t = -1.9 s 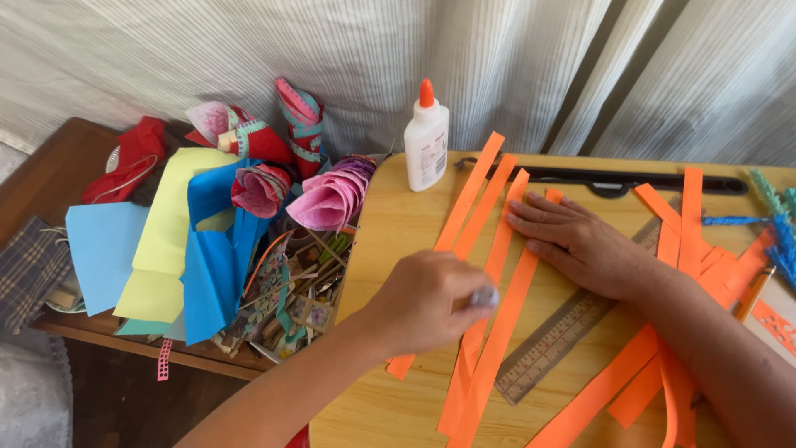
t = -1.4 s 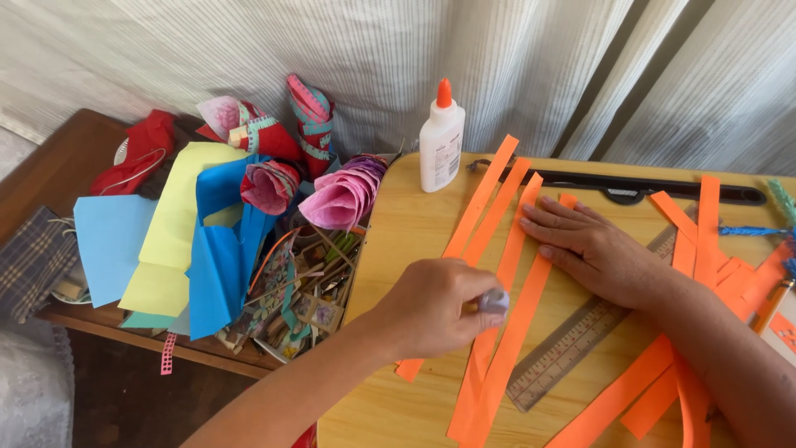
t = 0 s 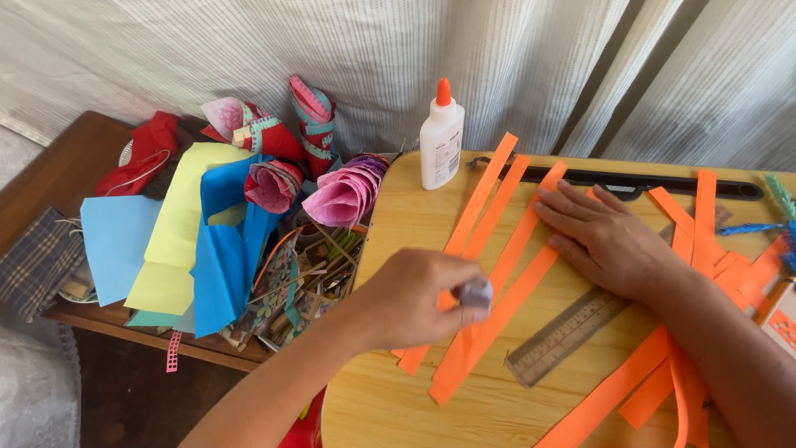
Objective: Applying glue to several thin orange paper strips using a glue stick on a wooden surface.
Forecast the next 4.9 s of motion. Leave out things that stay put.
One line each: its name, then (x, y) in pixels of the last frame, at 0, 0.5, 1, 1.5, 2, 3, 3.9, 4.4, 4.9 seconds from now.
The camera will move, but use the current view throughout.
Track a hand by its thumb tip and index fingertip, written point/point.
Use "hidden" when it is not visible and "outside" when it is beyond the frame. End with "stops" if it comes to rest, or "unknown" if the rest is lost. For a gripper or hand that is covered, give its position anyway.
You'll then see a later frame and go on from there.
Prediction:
gray-purple eraser-like stick: (475, 295) (521, 273) (479, 367) (471, 373) (490, 325) (468, 324) (527, 286) (640, 330) (613, 311)
orange paper strip: (520, 290) (490, 283) stops
orange paper strip: (685, 380) (685, 380) (685, 380) (685, 380) (685, 380) (685, 380) (685, 380) (694, 340) (617, 357)
left hand: (482, 318)/(479, 309) (518, 282)/(495, 277) (473, 377)/(455, 364) (468, 373)/(451, 368) (492, 332)/(466, 332) (472, 342)/(476, 327) (542, 289)/(533, 263) (666, 318)/(649, 328) (629, 297)/(614, 302)
right hand: (555, 241)/(535, 202) (543, 263)/(518, 226) (547, 261)/(519, 225) (548, 258)/(520, 226) (549, 258)/(520, 225) (553, 255)/(525, 221) (702, 219)/(705, 193) (667, 301)/(666, 181) (617, 267)/(647, 185)

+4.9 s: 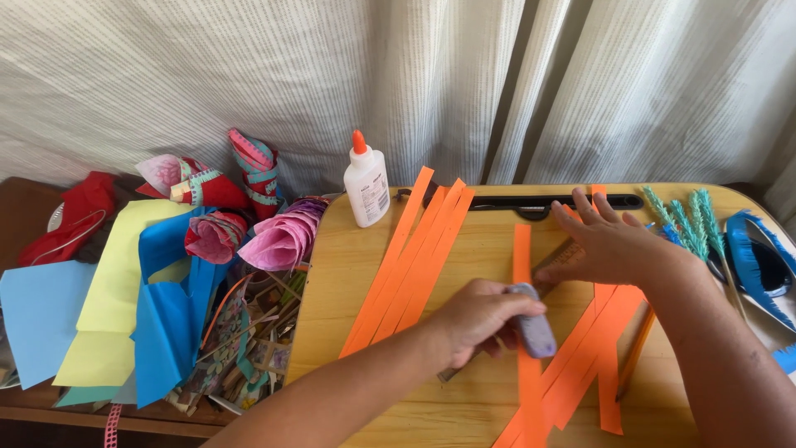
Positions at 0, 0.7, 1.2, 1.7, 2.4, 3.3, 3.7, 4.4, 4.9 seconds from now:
gray-purple eraser-like stick: (532, 321) (431, 272) (466, 245) (489, 267) (485, 264) (484, 273) (485, 276) (483, 263) (472, 236)
orange paper strip: (529, 363) (438, 327) (446, 310) (454, 280) stops
transparent brown ruler: (547, 274) (541, 334) (564, 299) stops
left hand: (542, 307)/(533, 313) (445, 263)/(439, 270) (468, 264)/(463, 255) (480, 284)/(470, 275) (481, 283)/(467, 272) (482, 293)/(468, 280) (482, 295)/(468, 284) (479, 281)/(469, 273) (479, 252)/(471, 246)
right hand: (538, 280)/(554, 205) (512, 299)/(513, 210) (449, 426)/(450, 321) (469, 373)/(455, 332) (460, 383)/(455, 332) (463, 380)/(455, 333) (465, 375)/(455, 333) stops

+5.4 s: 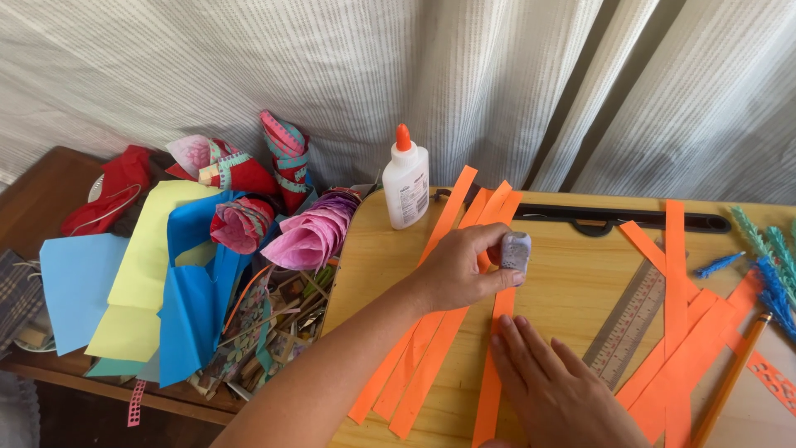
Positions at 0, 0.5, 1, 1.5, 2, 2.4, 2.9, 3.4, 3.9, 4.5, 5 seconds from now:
gray-purple eraser-like stick: (514, 254) (531, 282) (540, 255) (542, 262) (543, 271) (544, 252) (544, 247) (538, 229) (545, 234) (529, 285) (540, 252)
left hand: (519, 278)/(510, 266) (527, 305)/(504, 289) (534, 272)/(523, 258) (535, 288)/(526, 272) (537, 290)/(520, 277) (537, 264)/(528, 259) (536, 265)/(519, 258) (543, 238)/(523, 238) (538, 252)/(527, 243) (520, 312)/(532, 292) (536, 268)/(522, 261)
right hand: (521, 384)/(495, 338) (505, 397)/(494, 355) (500, 397)/(493, 355) (500, 395)/(491, 354) (503, 391)/(494, 357) (501, 394)/(493, 358) (499, 394)/(493, 359) (499, 400)/(494, 359) (497, 402)/(494, 359) (500, 396)/(493, 359) (495, 406)/(492, 358)

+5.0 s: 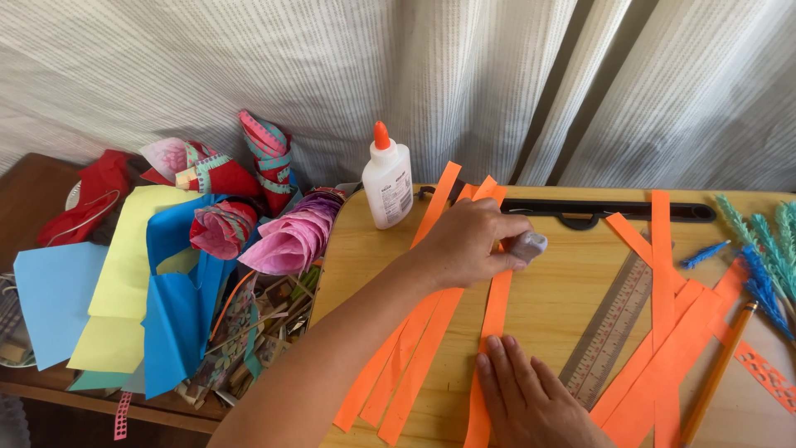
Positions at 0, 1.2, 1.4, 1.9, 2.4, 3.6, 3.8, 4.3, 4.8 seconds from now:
gray-purple eraser-like stick: (526, 246) (514, 211) (507, 207) (513, 225) (529, 243) (517, 348) (508, 298) (527, 271) (502, 343)
orange paper strip: (493, 326) (493, 326) (491, 332) (491, 338) (491, 338) (491, 338) (491, 338) (486, 352) (492, 299)
transparent brown ruler: (609, 324) (609, 324) (609, 324) (597, 344) (597, 353) (597, 353) (597, 353) (605, 357) (605, 359)
left hand: (522, 263)/(508, 255) (524, 228)/(508, 223) (511, 226)/(497, 220) (511, 246)/(510, 233) (520, 254)/(513, 253) (504, 352)/(496, 350) (498, 312)/(492, 307) (514, 286)/(512, 275) (492, 360)/(485, 349)
right hand: (486, 403)/(481, 354) (490, 383)/(481, 354) (504, 392)/(485, 340) (540, 257)/(518, 241) (548, 258)/(522, 247) (548, 254)/(519, 240) (548, 255)/(520, 233) (543, 272)/(517, 262) (545, 269)/(519, 256)

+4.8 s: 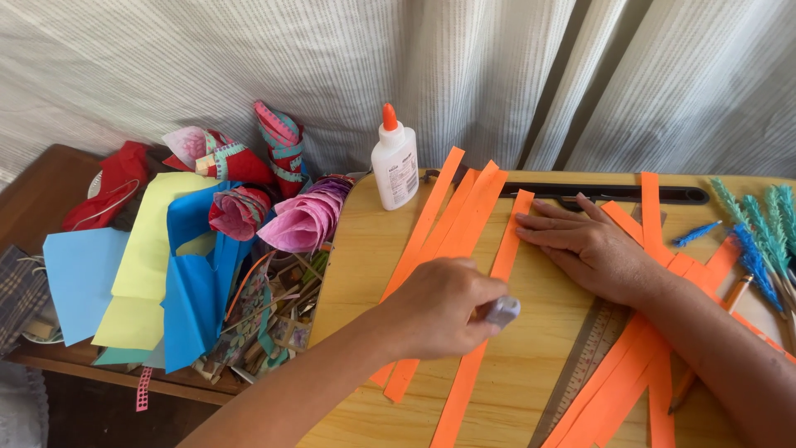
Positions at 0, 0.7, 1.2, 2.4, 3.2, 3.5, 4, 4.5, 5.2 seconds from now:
gray-purple eraser-like stick: (501, 311) (496, 275) (474, 389) (502, 295) (490, 344) (502, 299) (472, 323) (475, 324) (470, 343)
left hand: (492, 327)/(485, 316) (496, 284)/(498, 281) (465, 377)/(470, 387) (485, 311)/(471, 310) (478, 352)/(460, 350) (485, 313)/(469, 314) (475, 332)/(449, 337) (478, 325)/(471, 327) (472, 359)/(444, 355)
right hand: (544, 248)/(520, 236) (545, 244)/(515, 229) (546, 245)/(517, 230) (536, 273)/(506, 255) stops

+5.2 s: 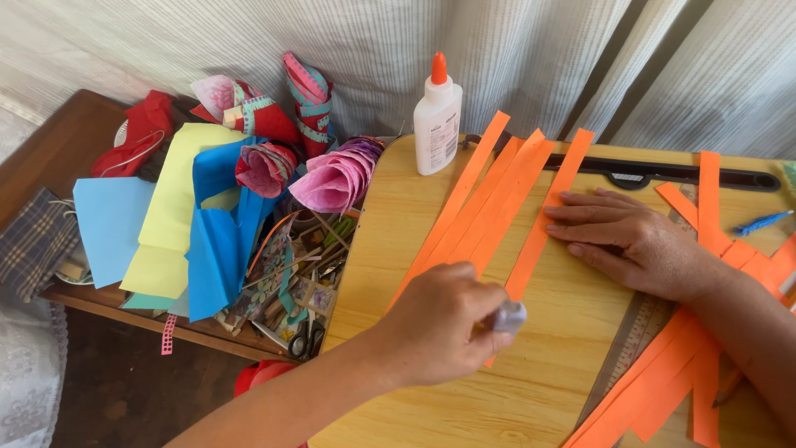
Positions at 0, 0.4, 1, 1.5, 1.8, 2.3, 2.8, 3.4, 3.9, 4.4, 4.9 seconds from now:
gray-purple eraser-like stick: (506, 317) (508, 343) (504, 315) (494, 312) (499, 333) (494, 315) (586, 225) (570, 226) (560, 209) (560, 209) (574, 215)
orange paper strip: (534, 246) (534, 246) (534, 246) (534, 246) (534, 246) (523, 260) (492, 275) stops
orange paper strip: (709, 245) (709, 245) (709, 245) (709, 245) (709, 245) (709, 245) (709, 245) (702, 280) (669, 278) (682, 289) (685, 223)
orange paper strip with punched pattern: (726, 245) (726, 245) (726, 245) (726, 245) (726, 245) (726, 245) (726, 245) (758, 293) (669, 267) (703, 276) (718, 234)
left hand: (506, 333)/(477, 326) (510, 354)/(470, 357) (500, 319)/(467, 328) (499, 316)/(457, 330) (488, 345)/(464, 342) (493, 340)/(513, 292) (598, 239)/(585, 242) (583, 233)/(573, 235) (576, 212)/(574, 218) (574, 210)/(573, 213) (587, 217)/(593, 214)
right hand: (578, 249)/(550, 226) (577, 250)/(549, 227) (578, 249)/(550, 227) (577, 249)/(549, 227) (578, 251)/(548, 228) (709, 194)/(682, 159) (699, 249)/(719, 222) (667, 258)/(685, 243) (620, 248)/(632, 245) (641, 271)/(667, 258) (683, 193)/(711, 180)

